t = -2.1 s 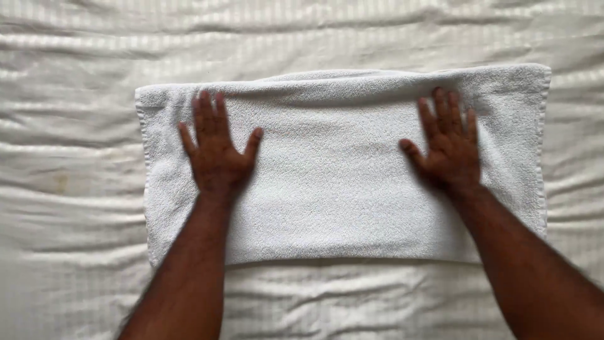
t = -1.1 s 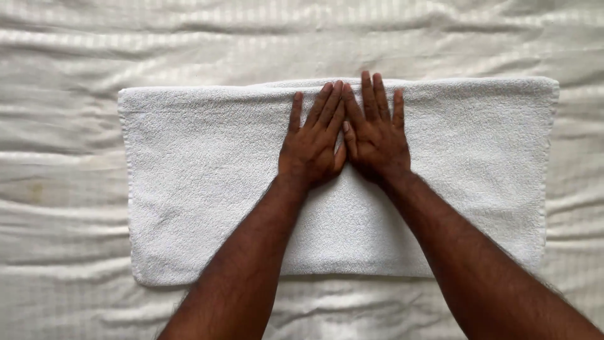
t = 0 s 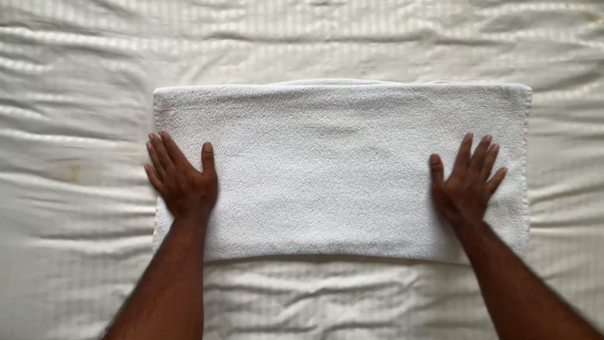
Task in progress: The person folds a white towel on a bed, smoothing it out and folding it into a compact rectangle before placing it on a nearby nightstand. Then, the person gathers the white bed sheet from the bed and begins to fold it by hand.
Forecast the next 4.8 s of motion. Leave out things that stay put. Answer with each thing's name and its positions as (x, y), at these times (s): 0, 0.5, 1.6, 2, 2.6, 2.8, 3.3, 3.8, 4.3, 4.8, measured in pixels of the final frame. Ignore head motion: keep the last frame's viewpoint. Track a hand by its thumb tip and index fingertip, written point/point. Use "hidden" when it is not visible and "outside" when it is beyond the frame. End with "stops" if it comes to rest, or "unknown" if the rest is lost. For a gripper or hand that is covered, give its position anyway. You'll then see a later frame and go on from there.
white towel: (342, 172) (351, 172) (411, 158) (410, 156) (414, 160) (414, 159) (415, 156) (410, 158) (402, 157) (398, 151)
left hand: (210, 145)/(161, 132) (206, 195)/(169, 183) (373, 239)/(373, 185) (385, 255)/(391, 201) (386, 239)/(394, 210) (386, 242)/(396, 216) (361, 167)/(370, 139) (359, 133)/(347, 91) (382, 142)/(367, 104) (407, 144)/(389, 106)
right hand: (432, 159)/(472, 135) (371, 203)/(404, 174) (349, 154)/(362, 136) (363, 120)/(396, 87) (376, 89)/(392, 90) (368, 93)/(399, 80) (377, 100)/(403, 92) (363, 147)/(390, 116) (417, 178)/(448, 145) (499, 189)/(513, 177)

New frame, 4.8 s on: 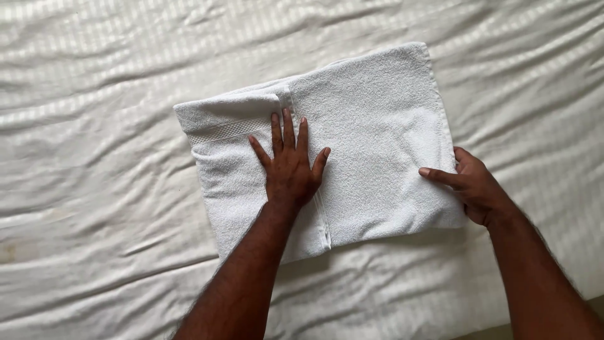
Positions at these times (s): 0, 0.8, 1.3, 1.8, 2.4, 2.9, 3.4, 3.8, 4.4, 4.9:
white towel: (326, 159) (271, 167) (259, 165) (251, 174) (254, 174) (255, 175) (264, 166) (263, 168) (254, 172) (262, 173)
left hand: (329, 152)/(302, 119) (242, 118)/(239, 119) (218, 110)/(206, 114) (218, 149)/(184, 136) (208, 219)/(205, 231) (204, 228)/(207, 244) (223, 124)/(200, 130) (223, 128)/(194, 138) (189, 129)/(178, 137) (215, 197)/(206, 209)
right hand: (424, 169)/(438, 151) (248, 232)/(244, 177) (207, 245)/(204, 190) (275, 206)/(277, 179) (267, 221)/(271, 181) (274, 230)/(281, 183) (290, 126)/(316, 113) (286, 131)/(312, 116) (282, 138)/(308, 121) (299, 187)/(325, 171)

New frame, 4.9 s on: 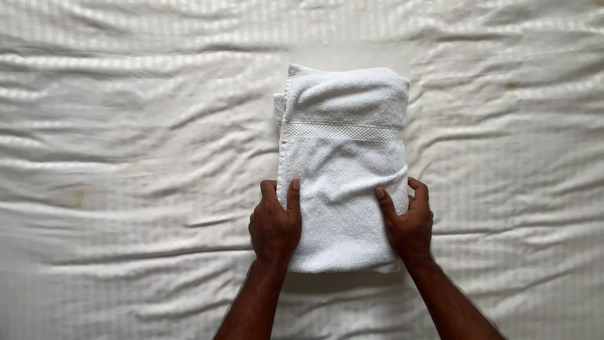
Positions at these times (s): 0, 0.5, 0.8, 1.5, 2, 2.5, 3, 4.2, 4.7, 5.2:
white towel: (343, 170) (337, 186) (334, 183) (342, 178) (343, 172) (340, 172) (339, 202) (390, 170) hidden hidden
left hand: (297, 183)/(278, 191) (375, 243)/(370, 210) (383, 271)/(391, 239) (390, 268)/(397, 246) (353, 144)/(324, 97) (308, 107)/(288, 121) (272, 206)/(251, 206) (200, 140)/(258, 130) unknown
right hand: (378, 193)/(402, 183) (409, 109)/(400, 117) (402, 111)/(406, 108) (402, 91)/(406, 83) (360, 166)/(387, 127) (367, 228)/(380, 219) (424, 206)/(419, 196) outside/(526, 159) unknown

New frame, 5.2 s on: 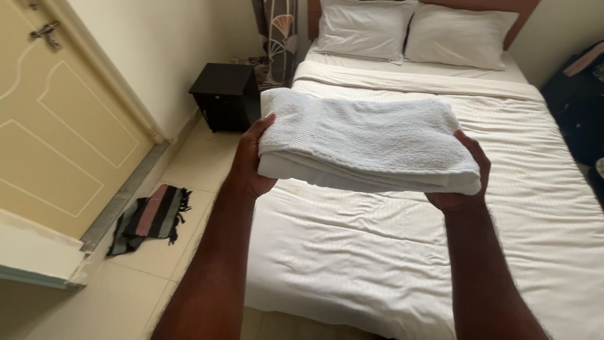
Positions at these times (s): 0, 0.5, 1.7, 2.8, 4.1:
white towel: (366, 143) (251, 83) outside outside (203, 99)
left hand: (270, 114)/(291, 117) (154, 58)/(187, 66) outside outside (180, 93)/(181, 97)
right hand: (463, 132)/(429, 124) (329, 66)/(305, 62) outside outside (220, 91)/(222, 93)

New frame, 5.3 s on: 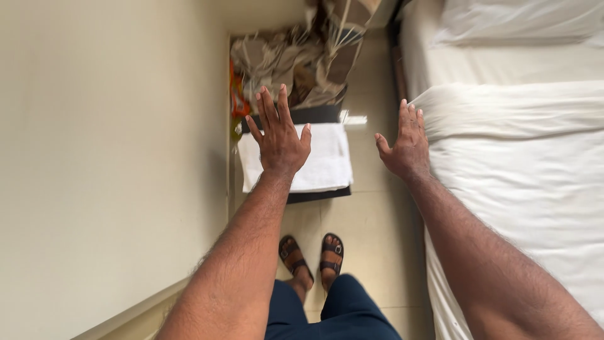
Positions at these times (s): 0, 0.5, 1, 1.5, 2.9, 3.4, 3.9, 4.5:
white striped bed sheet: (524, 194) (524, 194) (524, 194) (524, 194) (524, 194) (524, 194) (524, 194) outside
left hand: (308, 128)/(281, 88) (510, 194)/(542, 137) outside outside outside outside outside outside
right hand: (379, 139)/(407, 102) outside outside outside outside outside outside outside

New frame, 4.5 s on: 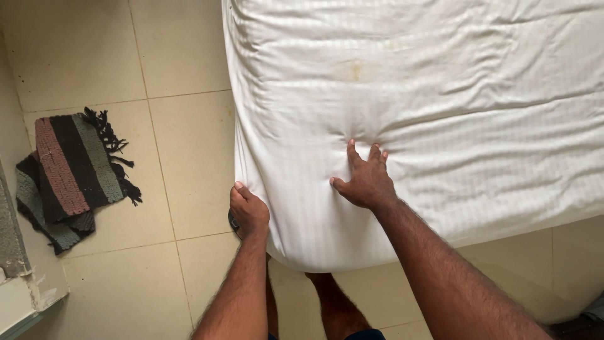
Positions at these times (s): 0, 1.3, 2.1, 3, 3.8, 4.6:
white striped bed sheet: (415, 113) (437, 80) (437, 74) (431, 74) (444, 70) (438, 39)
left hand: (239, 182)/(249, 191) (262, 237)/(248, 196) (291, 274)/(286, 266) (273, 104)/(262, 138) (311, 119)/(290, 118) (333, 152)/(318, 130)
right hand: (332, 183)/(354, 140) (313, 193)/(311, 172) (338, 200)/(340, 199) (329, 196)/(318, 206) (259, 82)/(314, 65) (301, 89)/(314, 97)

